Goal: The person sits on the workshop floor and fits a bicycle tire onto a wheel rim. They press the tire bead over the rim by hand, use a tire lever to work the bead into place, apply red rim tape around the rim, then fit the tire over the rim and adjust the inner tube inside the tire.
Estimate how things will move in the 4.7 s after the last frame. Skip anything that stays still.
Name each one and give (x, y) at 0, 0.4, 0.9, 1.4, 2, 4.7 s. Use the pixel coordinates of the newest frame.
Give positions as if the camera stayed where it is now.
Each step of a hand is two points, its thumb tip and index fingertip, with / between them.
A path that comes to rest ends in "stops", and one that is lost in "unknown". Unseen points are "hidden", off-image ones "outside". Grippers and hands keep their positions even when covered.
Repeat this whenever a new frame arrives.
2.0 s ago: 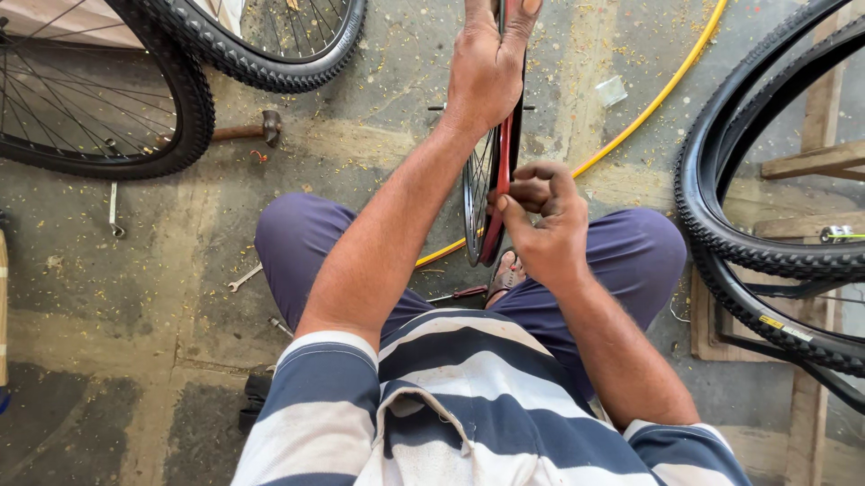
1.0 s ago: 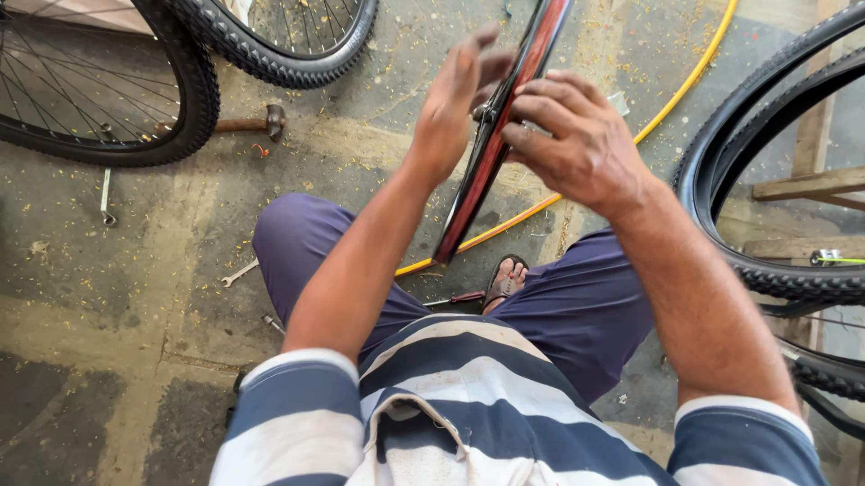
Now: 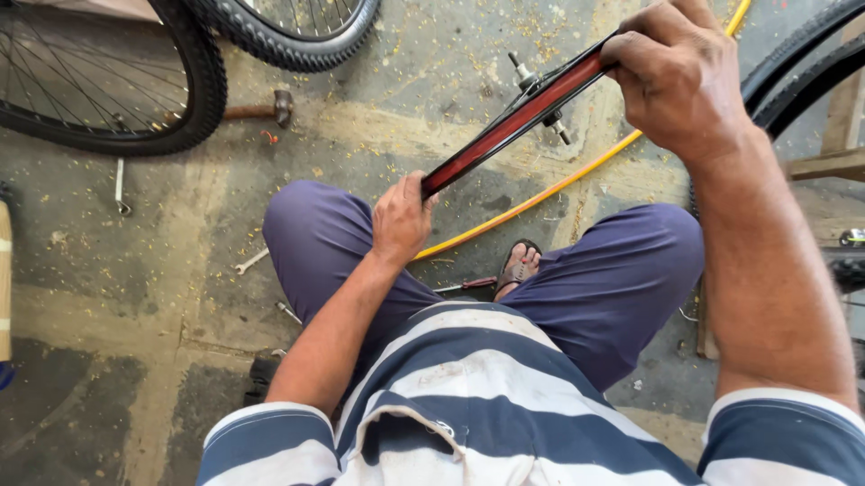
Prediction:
spoked wheel rim with red tape: (530, 105) (528, 88) (504, 80) (489, 69) (483, 73) (372, 78)
black knobby bicycle tire: (797, 149) (797, 149) (797, 149) (797, 149) (797, 149) (733, 127)
left hand: (437, 193)/(423, 170) (453, 173)/(434, 143) (455, 190)/(435, 166) (476, 155)/(468, 136) (479, 145)/(484, 149) (288, 132)/(260, 109)
right hand: (636, 63)/(622, 54) (597, 71)/(590, 52) (578, 47)/(567, 30) (535, 56)/(519, 37) (535, 77)/(516, 51) outside

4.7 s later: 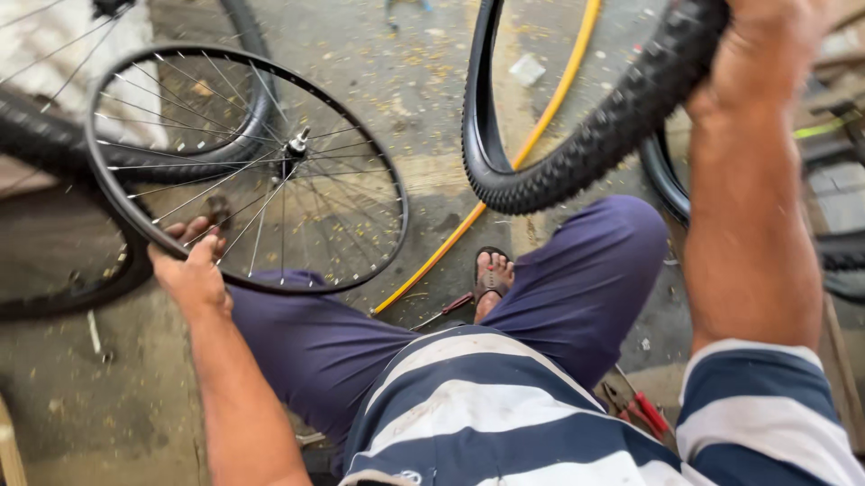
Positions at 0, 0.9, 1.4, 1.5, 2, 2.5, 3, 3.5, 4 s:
spoked wheel rim with red tape: (264, 165) (388, 167) (388, 167) (388, 167) (388, 167) (373, 145) (365, 132) (291, 162) (304, 198)
black knobby bicycle tire: (588, 94) outside outside outside (699, 83) (603, 179) (501, 176) (431, 195) (456, 200)
left hand: (213, 237)/(179, 226) outside outside outside (464, 133)/(491, 137) (327, 233)/(297, 262) (325, 192)/(318, 196) (326, 184)/(276, 154) (326, 196)/(299, 168)
right hand: outside (558, 74)/(518, 71) (540, 106)/(498, 101) (591, 99)/(548, 90) outside (779, 63)/(773, 22) (649, 54)/(660, 9) (551, 85)/(573, 28) (511, 129)/(521, 100)

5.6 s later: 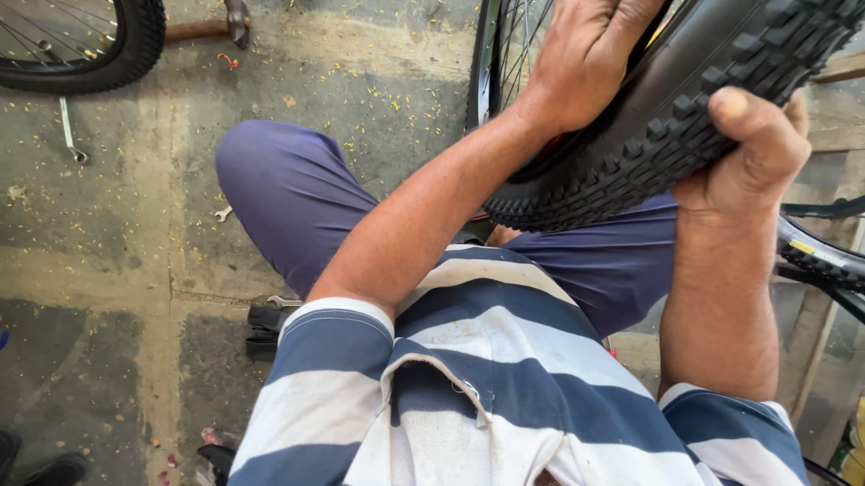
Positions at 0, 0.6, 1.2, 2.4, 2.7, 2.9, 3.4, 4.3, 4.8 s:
spoked wheel rim with red tape: (541, 61) outside outside outside outside outside outside (561, 16) (570, 23)
black knobby bicycle tire: (662, 121) outside outside outside outside outside outside outside outside
left hand: outside (611, 139)/outside (509, 191)/(479, 41) (462, 218)/(472, 110) (460, 222)/(466, 115) (436, 185)/(433, 66) (483, 146)/outside (414, 141)/(416, 21) (497, 88)/outside
right hand: (720, 105)/(714, 55) (607, 77)/(617, 9) outside outside outside outside outside outside outside

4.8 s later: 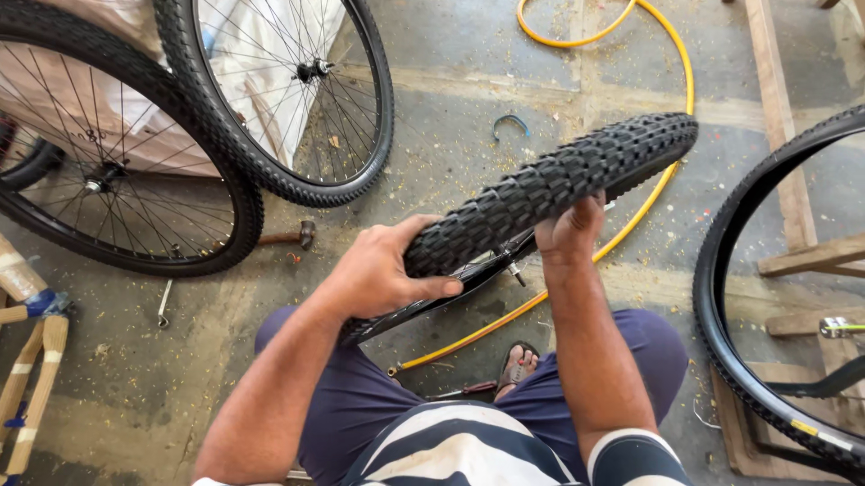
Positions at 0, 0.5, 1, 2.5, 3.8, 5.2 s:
spoked wheel rim with red tape: (500, 259) (528, 235) (534, 221) (529, 226) hidden (482, 227)
black knobby bicycle tire: (541, 200) (565, 189) (524, 193) (528, 222) hidden (483, 191)
red-handled metal tire lever: (466, 392) (466, 392) (466, 392) (466, 392) hidden (403, 247)
left hand: (460, 294)/(445, 220) (425, 310)/(412, 249) (495, 202)/(469, 125) unknown
right hand: (579, 188)/(575, 169) (560, 189)/(540, 177) (409, 287)/(408, 272) (471, 223)/(465, 205) (429, 390)/(430, 388) (391, 252)/(379, 264)

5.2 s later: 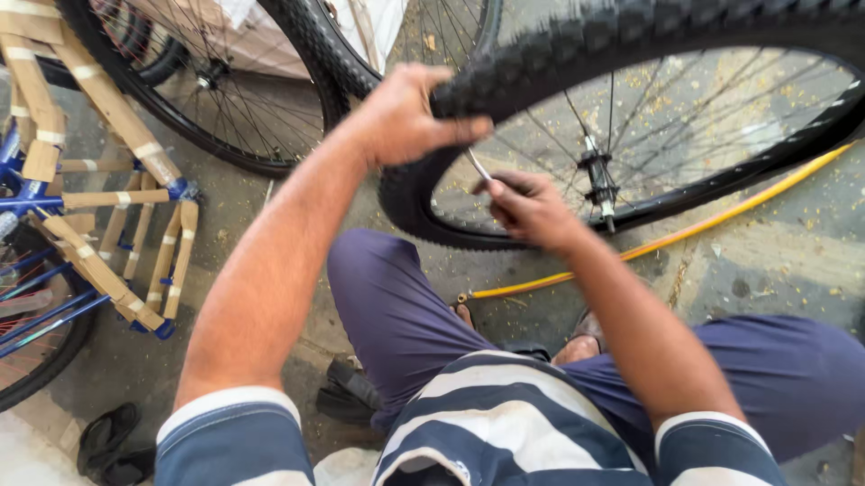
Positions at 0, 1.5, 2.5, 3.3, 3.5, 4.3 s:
spoked wheel rim with red tape: (597, 162) (599, 158) (614, 137) (589, 167) (605, 163) (586, 176)
black knobby bicycle tire: (608, 115) (578, 132) (590, 153) (572, 171) (594, 166) (590, 175)
red-handled metal tire lever: (497, 182) (498, 201) (489, 243) (615, 325) (579, 304) hidden
left hand: (487, 131)/(470, 107) (477, 173)/(446, 113) unknown
right hand: (482, 180)/(467, 192) (482, 213)/(488, 210) (482, 255)/(489, 226) (599, 336)/(601, 310) (567, 309)/(570, 283) (702, 410)/(702, 400)

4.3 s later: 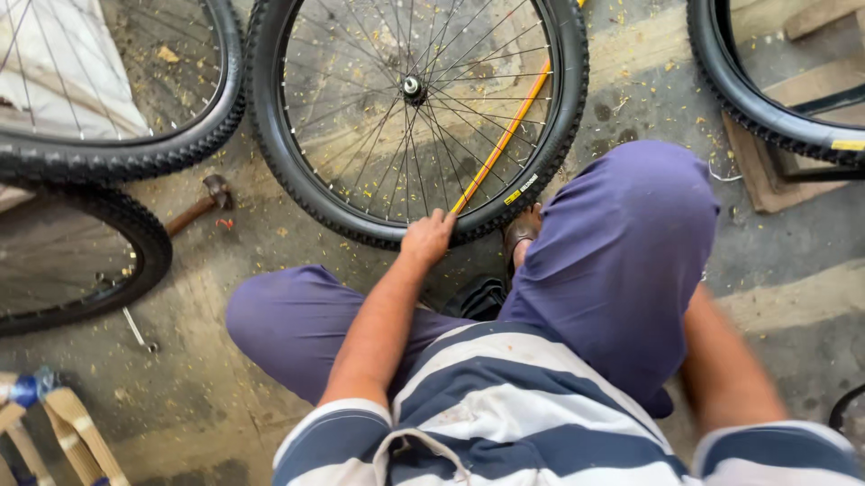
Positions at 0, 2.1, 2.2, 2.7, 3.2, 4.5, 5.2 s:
spoked wheel rim with red tape: (414, 90) (405, 106) stops
black knobby bicycle tire: (416, 88) (411, 144) stops
black rubber inner tube: hidden hidden outside (422, 128) (438, 153) (410, 186) (408, 190)
left hand: (446, 227)/(451, 215) (655, 57)/outside (584, 19)/outside (390, 125)/(401, 88) (390, 147)/(382, 98) (433, 193)/(433, 170) (440, 187)/(443, 164)

